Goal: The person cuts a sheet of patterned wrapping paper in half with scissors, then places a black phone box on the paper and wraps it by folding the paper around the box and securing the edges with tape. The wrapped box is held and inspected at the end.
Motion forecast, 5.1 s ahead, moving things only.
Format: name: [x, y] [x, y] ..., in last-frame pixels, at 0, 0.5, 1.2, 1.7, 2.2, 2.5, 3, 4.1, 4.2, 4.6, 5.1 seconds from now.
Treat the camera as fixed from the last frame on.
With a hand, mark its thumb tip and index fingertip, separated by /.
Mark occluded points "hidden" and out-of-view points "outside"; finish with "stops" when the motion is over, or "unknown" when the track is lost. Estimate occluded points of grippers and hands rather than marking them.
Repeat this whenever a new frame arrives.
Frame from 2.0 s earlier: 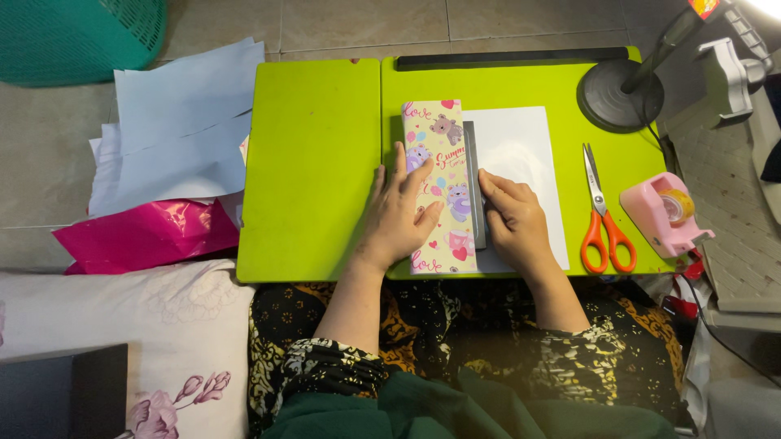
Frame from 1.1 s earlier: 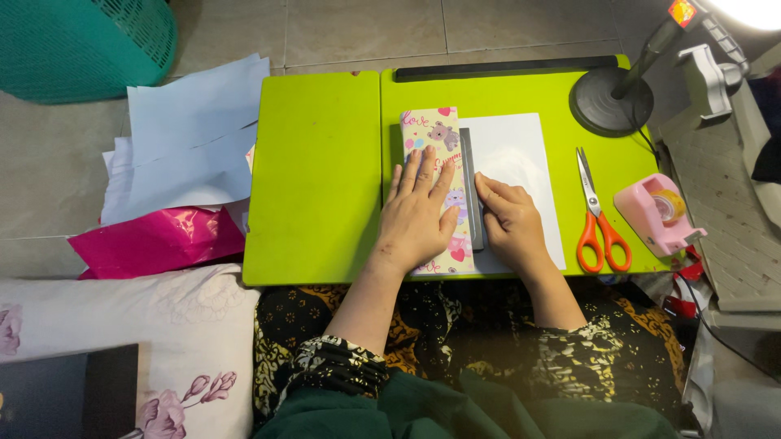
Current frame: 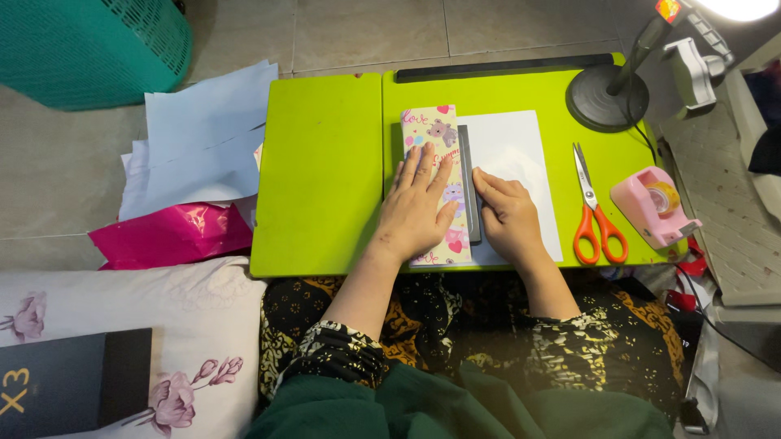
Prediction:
patterned wrapping paper: [467, 185] [467, 184] [476, 187] [476, 187] [476, 183] [469, 183] [458, 181] [448, 182] [446, 183] [436, 181] [435, 183]
left hand: [455, 203]/[446, 156] [454, 204]/[446, 155] [456, 204]/[446, 158] [456, 204]/[446, 158] [455, 204]/[445, 158] [455, 204]/[445, 156] [456, 203]/[444, 156] [454, 204]/[440, 153] [452, 203]/[430, 148] [439, 190]/[436, 150] [419, 183]/[395, 149]
right hand: [487, 205]/[473, 171] [487, 204]/[472, 171] [519, 204]/[565, 185] [525, 191]/[556, 174] [530, 178]/[515, 177] [501, 169]/[488, 162] [478, 191]/[467, 176] [459, 136]/[456, 113] [451, 146]/[455, 119] [443, 201]/[451, 161] [438, 211]/[442, 169]

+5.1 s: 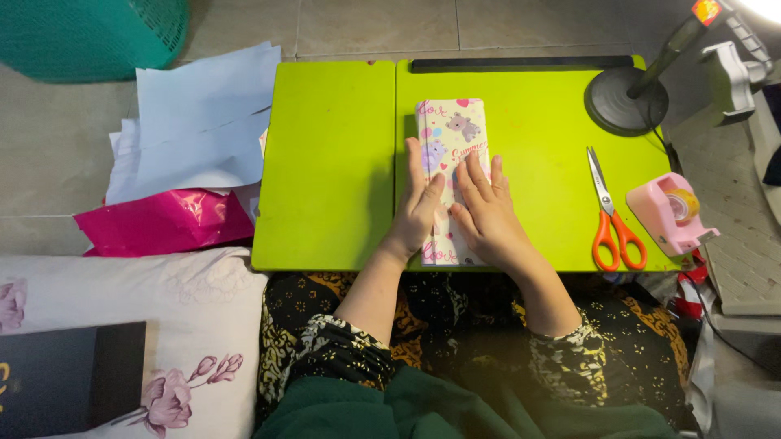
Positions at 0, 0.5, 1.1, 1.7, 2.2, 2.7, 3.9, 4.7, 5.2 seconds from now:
left hand: [437, 179]/[412, 143] [438, 187]/[405, 137] [434, 187]/[417, 142] [430, 179]/[416, 140] [439, 183]/[418, 139] [431, 178]/[419, 139] [427, 178]/[430, 145] [439, 197]/[440, 170] [435, 196]/[433, 170]
right hand: [454, 209]/[460, 166] [468, 206]/[462, 168] [452, 209]/[457, 167] [447, 208]/[451, 168] [484, 207]/[496, 164] [448, 207]/[454, 166] [448, 202]/[445, 163] [457, 205]/[451, 173] [612, 227]/[612, 223]

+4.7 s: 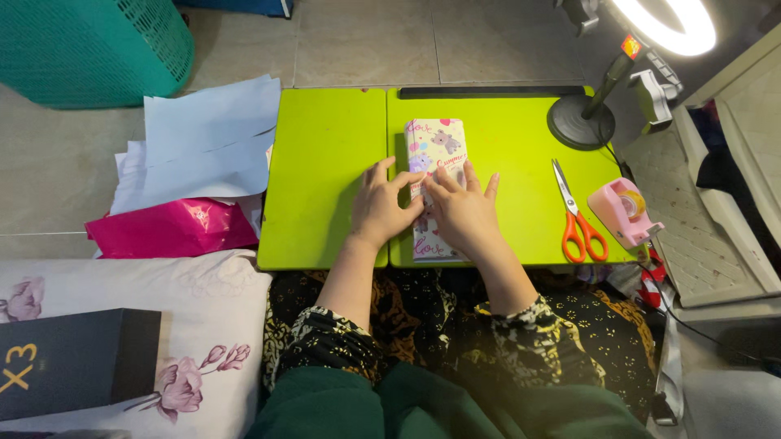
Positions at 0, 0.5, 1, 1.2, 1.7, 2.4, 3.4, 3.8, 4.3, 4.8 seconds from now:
pink tape dispenser: [624, 211] [624, 211] [606, 206] [604, 202] [602, 201] [604, 204] stops
right hand: [434, 208]/[428, 181] [562, 219]/[563, 216] [605, 235]/[645, 211] [599, 232]/[632, 215] [603, 236]/[629, 217] [607, 231]/[639, 216] [638, 227]/[655, 216] [633, 229]/[650, 218] [635, 226]/[641, 219] [636, 226]/[642, 217]

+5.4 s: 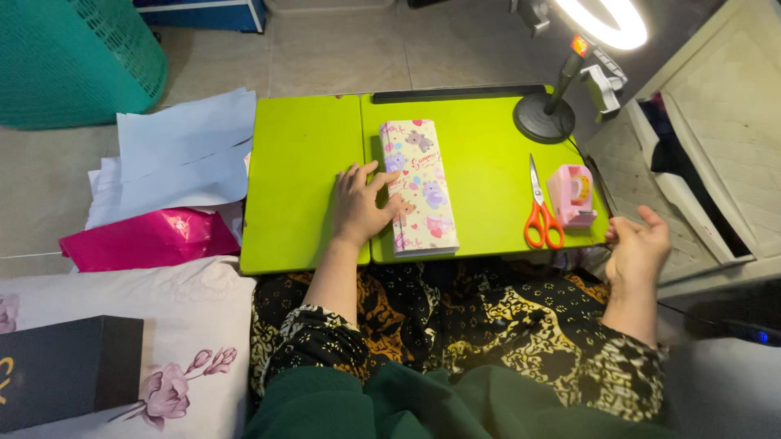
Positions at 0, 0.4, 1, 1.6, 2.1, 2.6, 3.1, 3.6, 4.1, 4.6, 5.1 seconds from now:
piece of clear tape: [609, 237] [500, 224] [398, 173] [408, 194] [404, 191] [392, 171] [392, 173] [396, 177] hidden hidden hidden
left hand: [399, 198]/[395, 176] [399, 199]/[396, 176] [398, 203]/[394, 175] [396, 199]/[395, 172] [395, 198]/[390, 158] [404, 204]/[377, 150] [405, 204]/[378, 152] [402, 203]/[377, 153] [400, 202]/[378, 154] [400, 205]/[379, 155] [404, 212]/[381, 160]
right hand: [612, 215]/[629, 204] [506, 217]/[508, 193] [401, 184]/[401, 156] [422, 187]/[417, 165] [416, 187]/[417, 164] [395, 183]/[394, 155] [396, 186]/[396, 156] [399, 191]/[419, 147] [422, 185]/[411, 172] [418, 206]/[389, 191] [429, 218]/[408, 205]

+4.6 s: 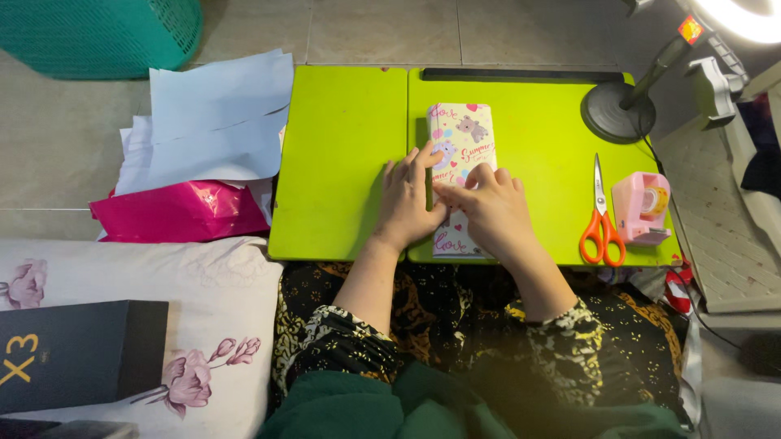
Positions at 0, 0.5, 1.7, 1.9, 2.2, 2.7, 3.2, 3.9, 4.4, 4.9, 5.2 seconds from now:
patterned wrapping paper: [463, 179] [462, 181] [478, 185] [474, 187] [474, 202] [464, 259] [470, 228] [465, 224] [464, 221] [467, 222] [471, 225]
left hand: [445, 200]/[429, 143] [449, 209]/[431, 149] [449, 216]/[443, 201] [448, 209]/[433, 196] [463, 234]/[448, 206] [440, 208]/[442, 204] [462, 216]/[438, 189] [457, 200]/[434, 159] [456, 198]/[433, 150] [453, 252]/[409, 235] [451, 253]/[413, 236]
right hand: [467, 205]/[437, 185] [477, 220]/[456, 203] [511, 227]/[508, 205] [510, 228]/[503, 210] [509, 236]/[501, 215] [487, 263]/[474, 241] [487, 229]/[491, 209] [485, 201]/[494, 177] [485, 195]/[492, 167] [497, 232]/[510, 217] [493, 246]/[499, 235]

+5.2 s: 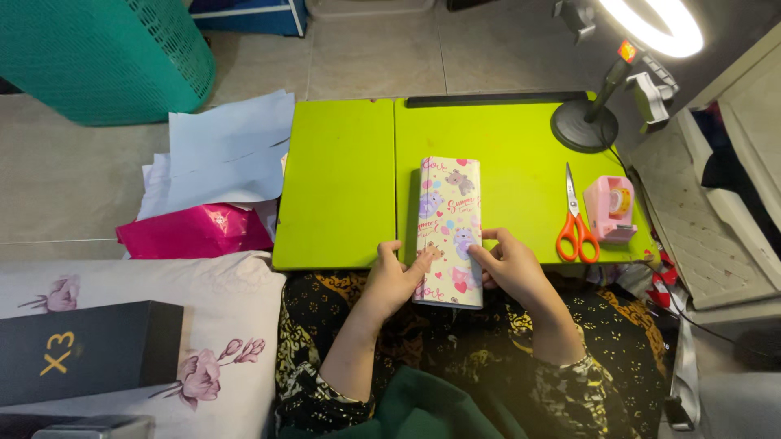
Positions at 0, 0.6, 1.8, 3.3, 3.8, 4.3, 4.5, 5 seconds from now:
patterned wrapping paper: [449, 232] [436, 246] [455, 293] [462, 297] [461, 295] [467, 299] [468, 298] [464, 293]
left hand: [431, 257]/[399, 246] [432, 278]/[422, 261] [440, 267]/[423, 238] [438, 281]/[426, 275] [436, 277]/[422, 272] [445, 280]/[432, 275] [447, 280]/[435, 275] [441, 274]/[430, 269]
right hand: [470, 249]/[477, 240] [477, 268]/[466, 254] [471, 280]/[502, 239] [487, 292]/[511, 273] [502, 277]/[499, 274] [507, 266]/[501, 268] [507, 263]/[503, 263] [490, 277]/[506, 260]

